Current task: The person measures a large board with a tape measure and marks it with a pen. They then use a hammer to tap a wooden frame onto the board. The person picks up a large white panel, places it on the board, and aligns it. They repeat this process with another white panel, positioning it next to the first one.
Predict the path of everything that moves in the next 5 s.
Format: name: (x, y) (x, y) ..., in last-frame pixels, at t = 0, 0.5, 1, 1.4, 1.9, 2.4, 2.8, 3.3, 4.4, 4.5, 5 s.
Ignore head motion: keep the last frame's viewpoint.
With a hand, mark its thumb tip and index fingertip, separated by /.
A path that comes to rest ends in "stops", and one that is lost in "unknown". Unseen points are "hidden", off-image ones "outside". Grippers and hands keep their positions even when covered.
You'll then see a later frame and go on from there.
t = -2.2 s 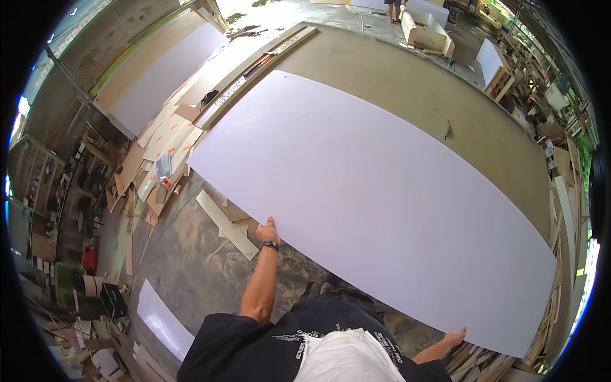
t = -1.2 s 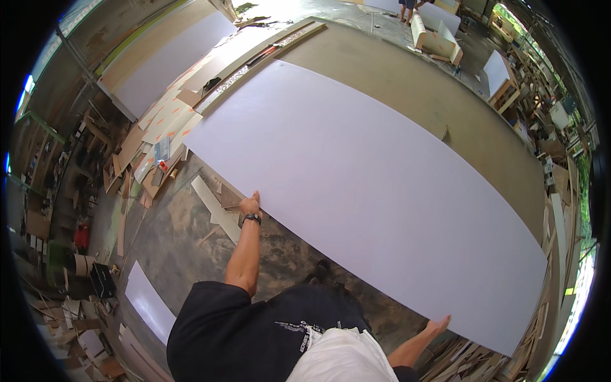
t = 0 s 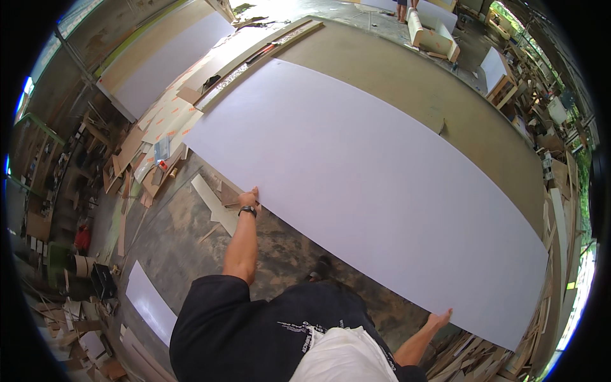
large white panel: (368, 184) (409, 207) (449, 235) (460, 243) (467, 254) (466, 256) (466, 256) (467, 252) (392, 197) (390, 196) (403, 187)
left hand: (253, 185)/(253, 191) (343, 251)/(347, 253) (411, 292)/(406, 291) (436, 306)/(430, 304) (441, 312)/(436, 312) (440, 313)/(435, 313) (438, 313)/(434, 314) (438, 315)/(434, 314) (300, 215)/(294, 215) (300, 215)/(293, 215) (309, 202)/(305, 202)
right hand: (450, 306)/(448, 301) (443, 307)/(442, 301) (464, 330)/(460, 321) (479, 337)/(480, 330) (468, 324)/(467, 317) (459, 328)/(457, 321) (461, 326)/(459, 318) (466, 323)/(464, 315) (457, 316)/(453, 310) (456, 316)/(453, 311) (463, 306)/(460, 301)

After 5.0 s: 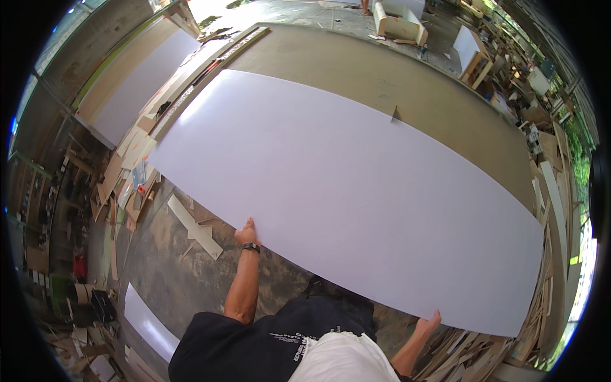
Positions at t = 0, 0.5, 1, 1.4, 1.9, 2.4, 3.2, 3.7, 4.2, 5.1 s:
large white panel: (348, 189) (366, 171) (370, 159) (365, 158) (372, 155) (380, 141) (385, 122) (385, 118) (386, 111) (468, 129)
left hand: (250, 217)/(248, 218) (272, 184)/(269, 190) (272, 172)/(253, 180) (275, 168)/(254, 181) (280, 162)/(257, 173) (292, 139)/(271, 148) (308, 114)/(285, 122) (311, 106)/(290, 114) (316, 98)/(296, 106) (323, 88)/(306, 97)
right hand: (438, 309)/(436, 304) (450, 275)/(449, 270) (444, 262)/(447, 266) (444, 263)/(442, 266) (450, 250)/(446, 253) (460, 225)/(457, 230) (469, 196)/(466, 203) (472, 187)/(469, 194) (475, 174)/(472, 182) (472, 171)/(480, 178)

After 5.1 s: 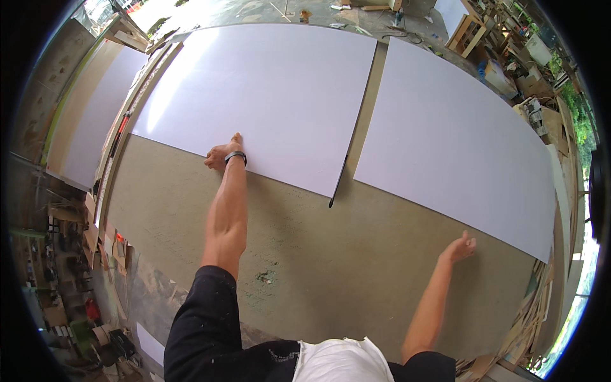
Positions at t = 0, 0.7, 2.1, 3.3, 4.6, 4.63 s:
white cut panel piece: (258, 100) (266, 83) (242, 50) (169, 243) (170, 366) (169, 368)
left hand: (238, 136)/(217, 158) (241, 114)/(219, 133) (344, 41)/(345, 39) outside outside outside
right hand: (464, 234)/(473, 239) (399, 261)/(418, 257) (397, 259)/(416, 256) outside outside outside

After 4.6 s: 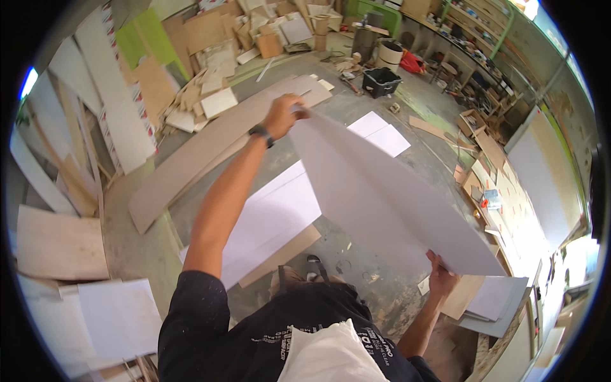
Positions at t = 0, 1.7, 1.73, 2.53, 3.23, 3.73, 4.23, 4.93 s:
white cut panel piece: (387, 196) (360, 149) stops
left hand: (307, 116)/(305, 107) (264, 243)/(260, 237) (262, 248)/(259, 243) (384, 278)/(384, 275) outside outside outside outside
right hand: (457, 261)/(449, 249) (375, 263)/(372, 266) (375, 270)/(371, 272) outside outside outside unknown

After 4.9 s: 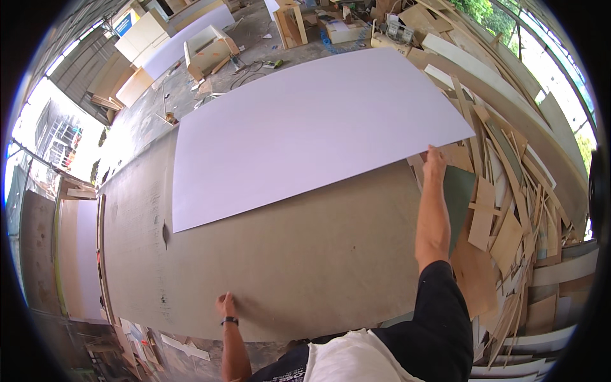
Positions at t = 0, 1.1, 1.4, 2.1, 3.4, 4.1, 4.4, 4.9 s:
large white panel: (315, 126) (365, 258) (350, 267) (344, 278) (297, 369) (275, 365) outside (197, 371)
left hand: (230, 290)/(230, 292) (308, 342)/(306, 334) (326, 377)/(332, 370) outside/(299, 381) outside outside outside outside
right hand: (430, 145)/(435, 147) (331, 352)/(326, 349) (312, 367)/(304, 367) (460, 347)/(468, 345) outside outside outside outside

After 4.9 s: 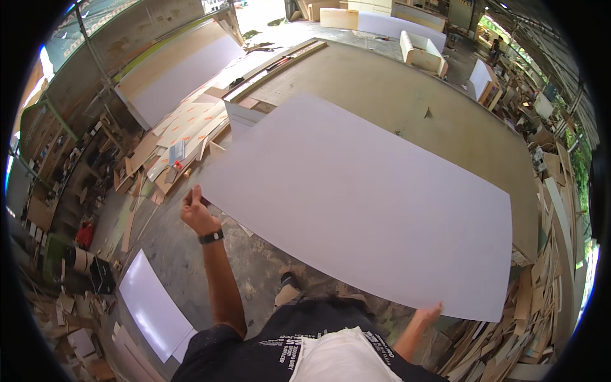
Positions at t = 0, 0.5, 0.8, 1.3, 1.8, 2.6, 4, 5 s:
large white panel: (368, 205) (329, 153) (336, 155) (324, 140) (323, 134) (320, 121) (349, 106) (360, 99)
left hand: (194, 187)/(194, 188) (209, 157)/(214, 157) (233, 167)/(234, 169) (225, 152)/(225, 154) (228, 152)/(228, 154) (284, 114)/(276, 105) (302, 95)/(294, 89) unknown
right hand: (442, 298)/(437, 293) (378, 250)/(376, 248) (366, 241)/(365, 240) (346, 223)/(345, 222) (342, 216)/(342, 217) (353, 205)/(349, 206) (361, 165)/(360, 173) (377, 139)/(385, 140)

